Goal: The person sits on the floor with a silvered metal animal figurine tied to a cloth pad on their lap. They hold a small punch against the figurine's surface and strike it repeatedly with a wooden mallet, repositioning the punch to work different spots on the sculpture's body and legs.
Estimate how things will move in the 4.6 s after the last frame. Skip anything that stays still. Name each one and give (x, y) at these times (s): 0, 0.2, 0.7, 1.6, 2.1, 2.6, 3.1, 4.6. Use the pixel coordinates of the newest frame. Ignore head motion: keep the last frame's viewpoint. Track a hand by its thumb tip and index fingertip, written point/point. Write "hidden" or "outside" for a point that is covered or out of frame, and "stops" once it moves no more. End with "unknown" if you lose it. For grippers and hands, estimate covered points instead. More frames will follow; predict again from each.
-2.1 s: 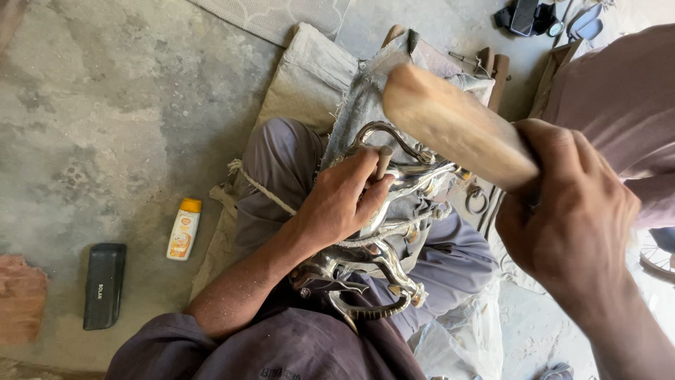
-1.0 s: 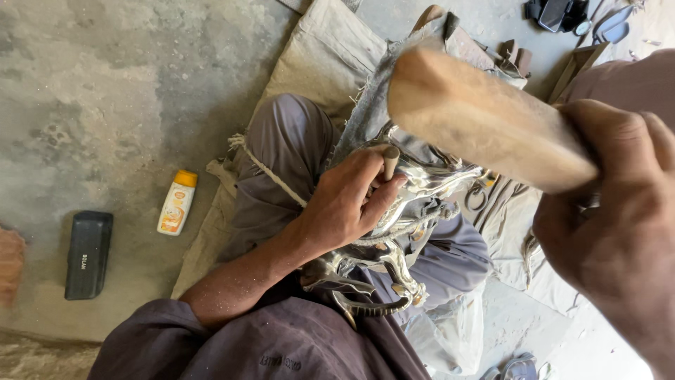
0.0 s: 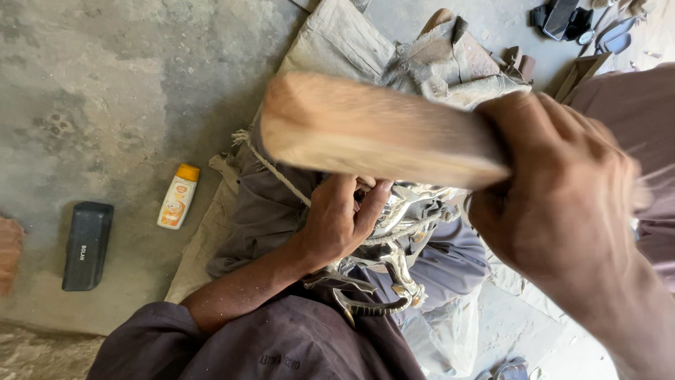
wooden mallet: (422, 137) (421, 127) (457, 156) (469, 157) (469, 163) (473, 175) (508, 110) (442, 130)
small punch: (367, 183) (368, 178) (378, 185) (383, 184) (385, 189) (384, 182) (382, 173) (392, 184)
left hand: (388, 186)/(376, 179) (390, 186)/(376, 180) (393, 188)/(383, 175) (397, 193)/(390, 178) (399, 196)/(393, 175) (394, 196)/(392, 185) (401, 191)/(392, 167) (406, 198)/(399, 184)
right hand: (491, 138)/(489, 120) (486, 154)/(491, 122) (487, 150)/(502, 132) (518, 159)/(519, 136) (511, 157)/(519, 144) (528, 190)/(520, 153) (523, 166)/(528, 130) (501, 160)/(500, 116)

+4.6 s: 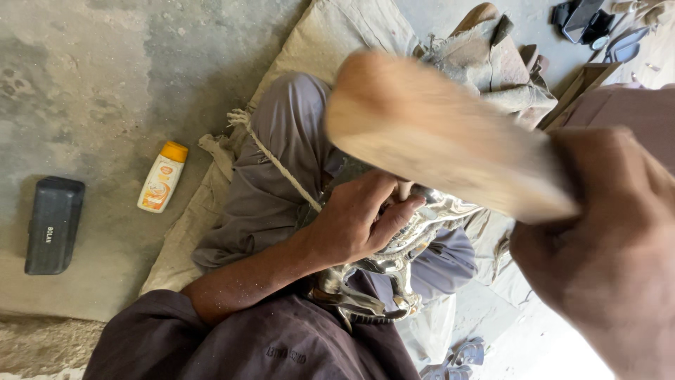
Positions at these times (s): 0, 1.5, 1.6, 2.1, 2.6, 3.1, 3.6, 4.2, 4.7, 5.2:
wooden mallet: (475, 148) (478, 163) (490, 167) (601, 259) (443, 273) (435, 254) (533, 180) (539, 141) (510, 156) (518, 146)
small punch: (403, 190) (403, 190) (402, 190) (229, 112) (274, 132) (423, 130) (433, 142) (425, 140) stops
left hand: (417, 207)/(411, 191) (415, 206)/(415, 181) (415, 205)/(411, 185) (254, 129)/(240, 113) (296, 155)/(284, 126) (420, 168)/(426, 129) (416, 168)/(423, 146) (413, 170)/(418, 142) (415, 170)/(414, 146) (416, 172)/(422, 140)
right hand: (533, 189)/(544, 146) (543, 185)/(537, 158) (556, 184)/(550, 156) (526, 260)/(565, 253) (428, 256)/(431, 255) (418, 247)/(424, 248) (496, 211)/(539, 193) (535, 187)/(565, 153) (529, 182)/(536, 162) (531, 188)/(546, 154)

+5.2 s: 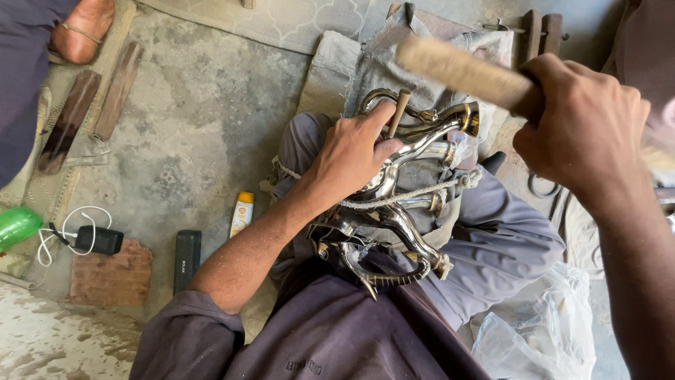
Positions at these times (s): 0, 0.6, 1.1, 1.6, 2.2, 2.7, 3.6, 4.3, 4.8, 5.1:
wooden mallet: (501, 89) (508, 64) (508, 81) (531, 95) (491, 88) (507, 81) (552, 133) (579, 121) (596, 110) (582, 121)
small punch: (397, 116) (398, 118) (403, 122) (388, 130) (396, 136) (397, 137) (409, 138) (427, 144) stops
left hand: (403, 146)/(390, 117) (405, 146)/(389, 121) (407, 151)/(394, 126) (399, 154)/(387, 130) (406, 156)/(394, 132) (405, 159)/(391, 138) (411, 163)/(411, 129) (419, 165)/(428, 133) (421, 170)/(426, 138) (421, 173)/(429, 138)
right hand: (543, 119)/(534, 81) (545, 104)/(541, 73) (561, 122)/(550, 84) (582, 135)/(578, 92) (554, 102)/(542, 64) (548, 106)/(539, 67) (574, 167)/(581, 117) (569, 167)/(593, 127) (564, 171)/(594, 124) (569, 178)/(590, 130)

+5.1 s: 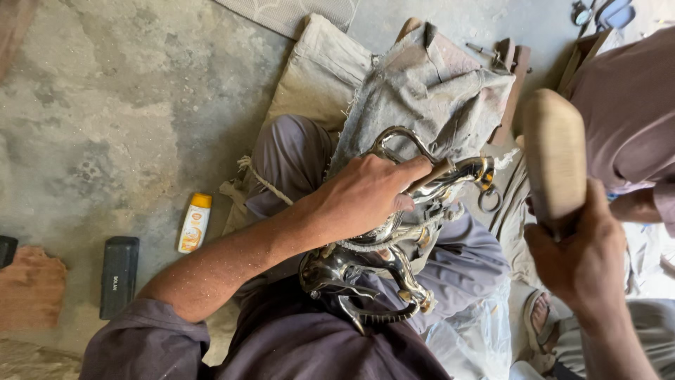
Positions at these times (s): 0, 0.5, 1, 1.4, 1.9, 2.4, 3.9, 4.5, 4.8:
wooden mallet: (557, 174) (563, 167) (539, 193) (540, 193) (561, 199) (531, 145) (502, 140) (488, 136) (485, 124)
small punch: (428, 177) (430, 180) (435, 179) (435, 185) (404, 166) (394, 171) stops
left hand: (414, 204)/(426, 170) (418, 205)/(426, 174) (422, 203)/(433, 172) (422, 202)/(433, 173) (412, 190)/(403, 169) (406, 194)/(394, 166) (409, 197)/(395, 161) (408, 197)/(393, 166) (408, 197)/(392, 168)
right hand: (538, 223)/(561, 183) (552, 217)/(570, 186) (576, 217)/(568, 188) (574, 219)/(570, 187) (574, 218)/(591, 192) (584, 165)/(583, 130) (549, 130)/(543, 99) (549, 122)/(531, 100) (533, 111)/(527, 87)

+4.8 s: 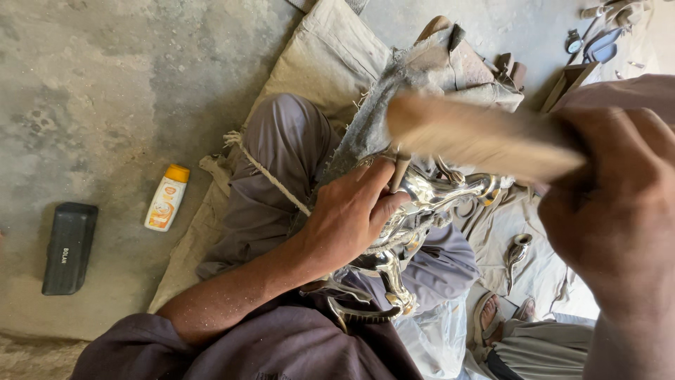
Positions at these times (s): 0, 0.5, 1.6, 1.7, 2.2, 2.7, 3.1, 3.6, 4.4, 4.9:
wooden mallet: (506, 142) (516, 153) (505, 180) (505, 196) (506, 153) (500, 141) (511, 126) (505, 120) (487, 131) (512, 103)
left hand: (408, 200)/(397, 169) (404, 196)/(391, 176) (407, 199)/(395, 181) (405, 191)/(393, 176) (403, 201)/(398, 170) (407, 197)/(401, 169) (405, 198)/(395, 175) (409, 206)/(400, 175) (411, 211)/(402, 181) (409, 212)/(395, 187)
right hand: (556, 138)/(558, 113) (569, 165)/(566, 143) (553, 180)/(554, 170) (564, 211)/(561, 180) (569, 176)/(568, 154) (544, 150)/(540, 140) (563, 163)/(567, 138) (542, 146)/(542, 128) (554, 138)/(535, 122) (538, 142)/(544, 103)

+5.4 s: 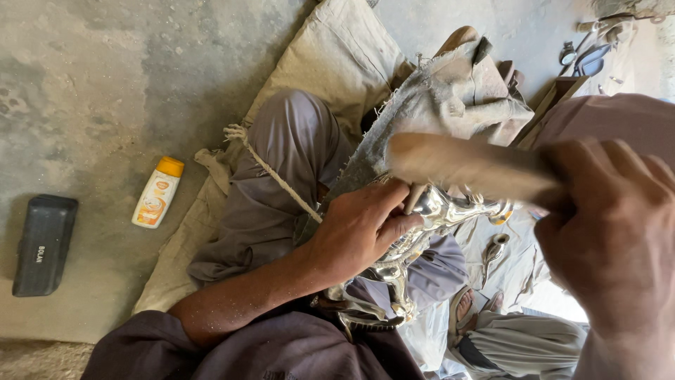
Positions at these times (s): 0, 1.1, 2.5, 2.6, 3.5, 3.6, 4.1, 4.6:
wooden mallet: (506, 174) (575, 266) (426, 280) (425, 278) (435, 271) (454, 269) (457, 231) (442, 246)
small punch: (412, 198) (283, 139) (329, 117) (300, 142) (403, 203) (407, 204) (411, 214) (412, 220)
knotted white rope: (280, 182) (280, 182) (399, 208) (441, 238) stops
left hand: (422, 226)/(416, 193) (308, 165)/(294, 151) (330, 149)/(324, 132) (315, 174)/(309, 160) (402, 225)/(411, 190) (401, 226)/(416, 195) (398, 233)/(415, 206) (392, 238)/(411, 212)
right hand: (559, 161)/(549, 159) (516, 266)/(540, 257) (404, 271)/(409, 270) (404, 268)/(408, 270) (409, 277)/(415, 277) (424, 279)/(435, 275) (473, 262)/(488, 241) (443, 278)/(462, 253)

